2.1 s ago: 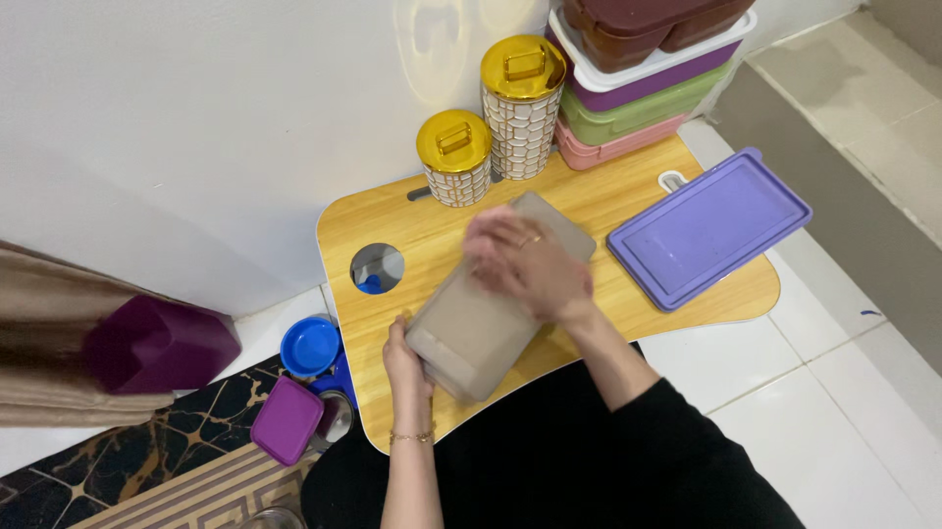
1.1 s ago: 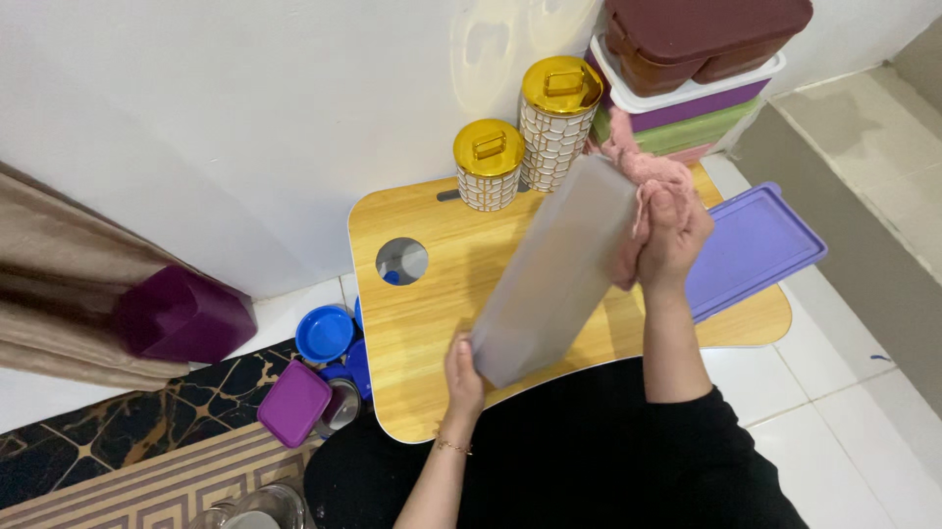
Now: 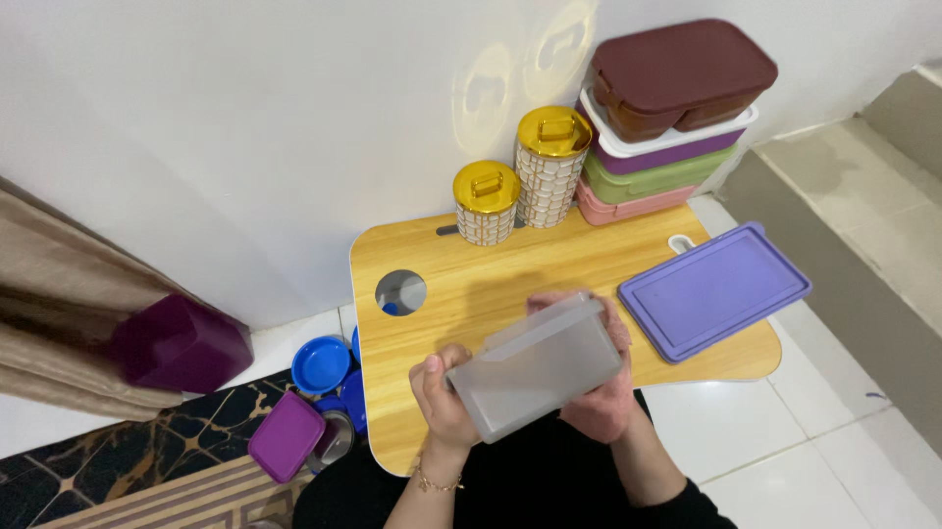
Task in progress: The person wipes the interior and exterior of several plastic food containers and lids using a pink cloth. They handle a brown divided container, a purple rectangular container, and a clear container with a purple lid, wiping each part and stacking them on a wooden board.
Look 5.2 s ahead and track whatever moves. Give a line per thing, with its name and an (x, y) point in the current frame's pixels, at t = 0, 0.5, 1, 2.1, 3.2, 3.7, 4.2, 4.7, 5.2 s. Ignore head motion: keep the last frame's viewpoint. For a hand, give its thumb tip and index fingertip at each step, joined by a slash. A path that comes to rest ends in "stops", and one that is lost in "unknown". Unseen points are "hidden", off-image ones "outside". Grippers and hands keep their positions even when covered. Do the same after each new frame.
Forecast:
clear rectangular plastic container: (533, 367) (465, 391) (503, 357) (463, 322) (551, 358) stops
lavender rectangular lid: (714, 291) (714, 291) (714, 291) (714, 291) (815, 284) (529, 312) (527, 323) (541, 311) (540, 310)
pink cloth: (601, 394) (518, 404) (586, 330) (536, 341) (819, 384) (599, 414) (672, 387) (663, 389) (699, 373)
left hand: (437, 357)/(462, 383) (373, 372)/(414, 388) (394, 334)/(437, 355) (423, 363)/(411, 342) (668, 371)/(634, 321) (426, 331)/(417, 311) (438, 351)/(424, 328) (449, 347)/(434, 321) (449, 330)/(433, 306)
right hand: (555, 343)/(558, 311) (513, 347)/(506, 340) (595, 283)/(577, 291) (533, 392)/(547, 376) (857, 329)/(824, 321) (604, 364)/(588, 364) (653, 352)/(647, 346) (650, 345)/(649, 326) (678, 317)/(711, 285)

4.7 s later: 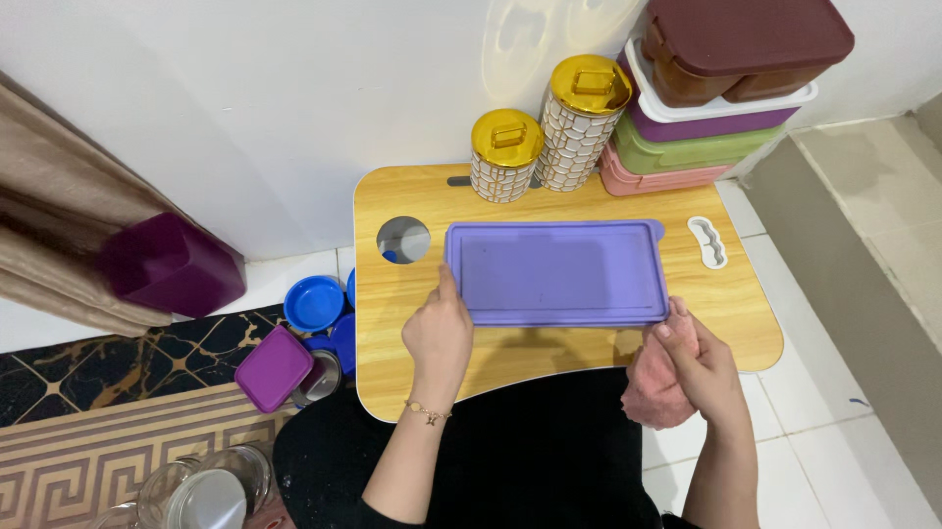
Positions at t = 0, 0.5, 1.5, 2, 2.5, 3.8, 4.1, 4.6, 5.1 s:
clear rectangular plastic container: (556, 325) (556, 325) hidden hidden (544, 309) (459, 278) (455, 284) (453, 278) hidden
lavender rectangular lid: (556, 273) (554, 273) (557, 256) (554, 256) (548, 256) (534, 268) (526, 259) (535, 259) (551, 270)
pink cloth: (659, 375) (701, 364) (696, 319) stops
left hand: (453, 296)/(441, 267) (455, 278)/(442, 252) (549, 245)/(531, 201) (546, 235)/(533, 198) (461, 209)/(453, 207) (470, 302)/(450, 279) (470, 304)/(452, 283) (468, 299)/(449, 280) (563, 212)/(552, 193)
right hand: (660, 328)/(662, 309) (698, 304)/(738, 277) (636, 215)/(641, 211) (636, 218)/(640, 218) (632, 219)/(632, 217) (464, 224)/(477, 219) (420, 235)/(450, 236) (425, 205)/(449, 215) (632, 202)/(639, 216)

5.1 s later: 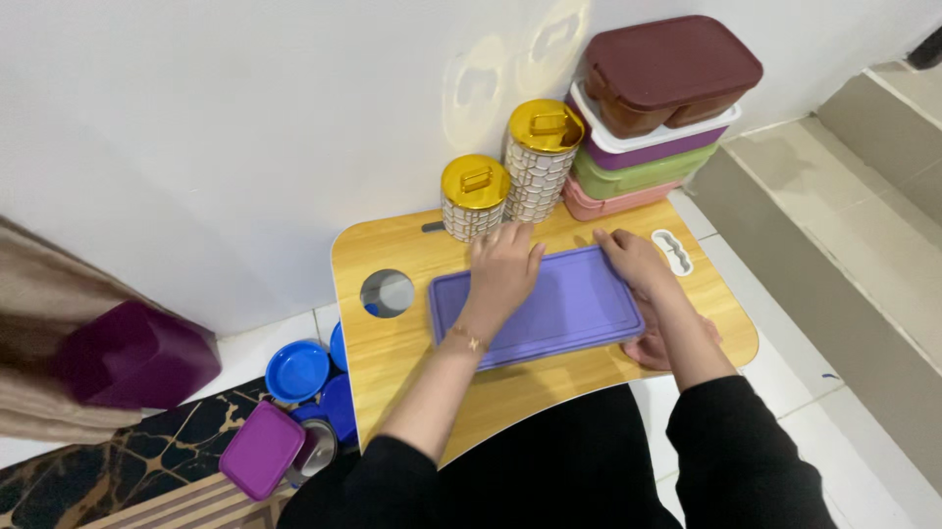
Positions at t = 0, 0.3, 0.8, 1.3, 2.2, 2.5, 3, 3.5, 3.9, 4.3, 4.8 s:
clear rectangular plastic container: hidden hidden hidden hidden hidden hidden hidden hidden (675, 272) (669, 270) (660, 288)
lavender rectangular lid: (539, 306) (516, 320) (513, 328) (507, 321) (516, 325) (537, 318) (530, 304) (566, 295) (635, 238) (634, 240) (645, 229)
pink cloth: (655, 345) (655, 345) (655, 345) (655, 345) (655, 345) (659, 322) (533, 327) (699, 306) (711, 324) (709, 319) (500, 393)
left hand: (541, 249)/(527, 233) (573, 238)/(548, 257) (564, 238)/(550, 260) (551, 238)/(539, 258) (489, 268)/(477, 290) (495, 292)/(474, 285) (525, 389)/(456, 320) (560, 356)/(506, 283) (640, 284)/(585, 217) (624, 270)/(585, 219) (485, 383)/(472, 352)
right hand: (599, 228)/(608, 239) (594, 231)/(598, 250) (598, 223)/(600, 237) (600, 251)/(621, 228) (534, 234)/(540, 238) (659, 317)/(666, 293) (495, 355)/(484, 330) (734, 284)/(734, 276) (729, 314)/(737, 306) (723, 316)/(731, 304) (500, 368)/(491, 355)

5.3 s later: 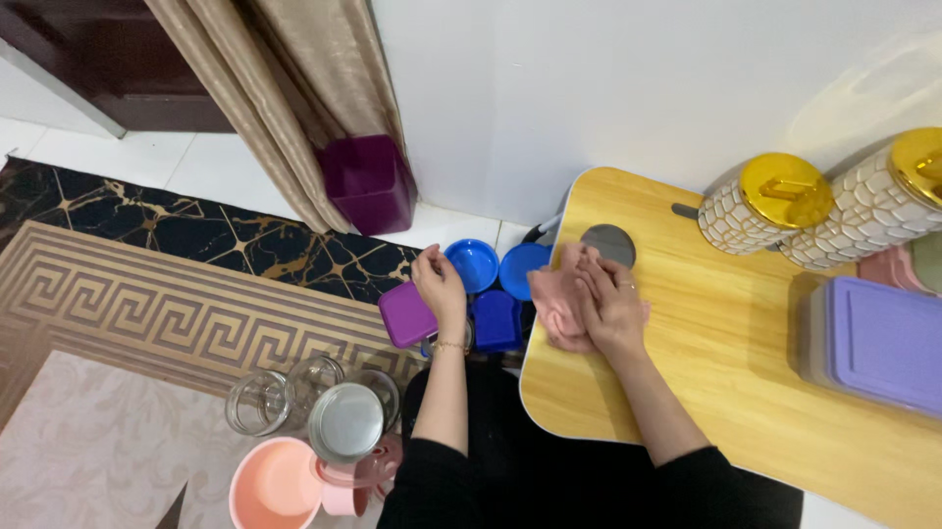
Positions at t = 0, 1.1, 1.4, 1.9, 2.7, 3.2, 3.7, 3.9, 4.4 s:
pink cloth: (567, 301) (634, 350) (931, 448) (714, 359) (728, 416) (776, 371) (810, 310) (685, 352) (717, 352)
tall dark purple container: (368, 184) (559, 259) (696, 361) (715, 347) (689, 333) (668, 346) (665, 343) (687, 326) (699, 334)
left hand: (442, 253)/(437, 244) (552, 333)/(548, 318) (655, 393)/(658, 370) (655, 334)/(654, 320) (651, 342)/(643, 328) (643, 380)/(650, 358) (648, 371)/(652, 351) (624, 362)/(633, 356) (647, 383)/(646, 362)
right hand: (584, 283)/(588, 263) (684, 320)/(669, 314) outside (687, 365)/(694, 327) (680, 422)/(687, 414) (768, 414)/(785, 379) (774, 331)/(785, 303) (643, 368)/(647, 331) (670, 350)/(677, 324)

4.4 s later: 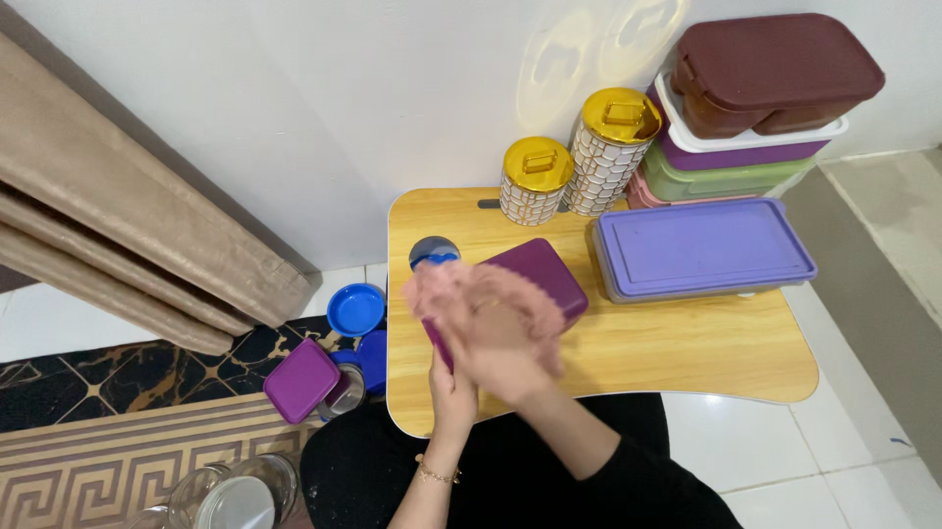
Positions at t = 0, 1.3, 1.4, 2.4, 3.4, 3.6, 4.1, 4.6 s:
pink cloth: (483, 301) (537, 283) (558, 275) (530, 322) (577, 299) (532, 372) (536, 346) (571, 313)
tall dark purple container: (518, 291) (490, 334) (498, 332) (508, 337) (511, 337) (518, 326) (522, 323) (502, 317)
left hand: (468, 350)/(468, 333) (479, 379)/(493, 386) (481, 378)/(495, 388) (498, 392)/(507, 400) (512, 399)/(519, 394) (513, 391)/(520, 396) (515, 391)/(522, 389) (461, 349)/(469, 359)
right hand: (446, 315)/(446, 291) (531, 298)/(521, 282) (545, 277)/(537, 260) (535, 355)/(523, 328) (574, 328)/(569, 311) (543, 405)/(534, 384) (535, 372)/(530, 356) (571, 325)/(563, 304)

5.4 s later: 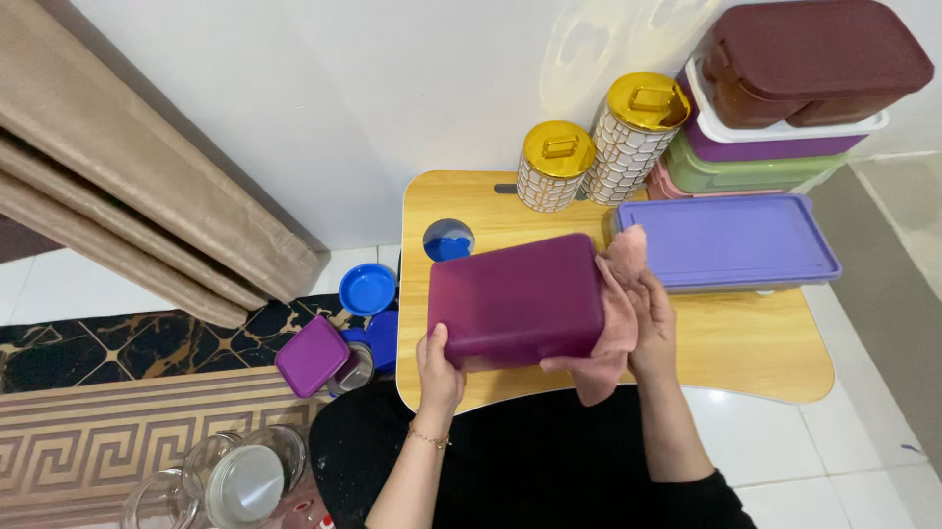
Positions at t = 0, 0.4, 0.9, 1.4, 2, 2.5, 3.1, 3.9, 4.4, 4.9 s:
pink cloth: (615, 316) (475, 303) (501, 320) (600, 299) (665, 330) (559, 393) (626, 367) (727, 328) (672, 286) (633, 286)
tall dark purple container: (518, 301) (533, 291) (538, 282) (545, 292) (508, 283) (537, 306) (561, 289) (569, 276) (604, 313) (596, 299)
left hand: (444, 320)/(463, 310) (473, 355)/(431, 306) (518, 367)/(516, 314) (553, 360)/(540, 283) (430, 274)/(452, 244) (476, 268)/(467, 255) (541, 260)/(523, 231) (523, 287)/(520, 246) (553, 284)/(543, 260) (552, 304)/(539, 260)
right hand: (627, 289)/(627, 265) (484, 348)/(458, 304) (519, 351)/(484, 327) (630, 264)/(620, 246) (683, 328)/(667, 301) (538, 309)/(540, 280) (555, 287)/(545, 265) (738, 336)/(750, 305) (577, 292)/(565, 277) (562, 306)/(552, 294)

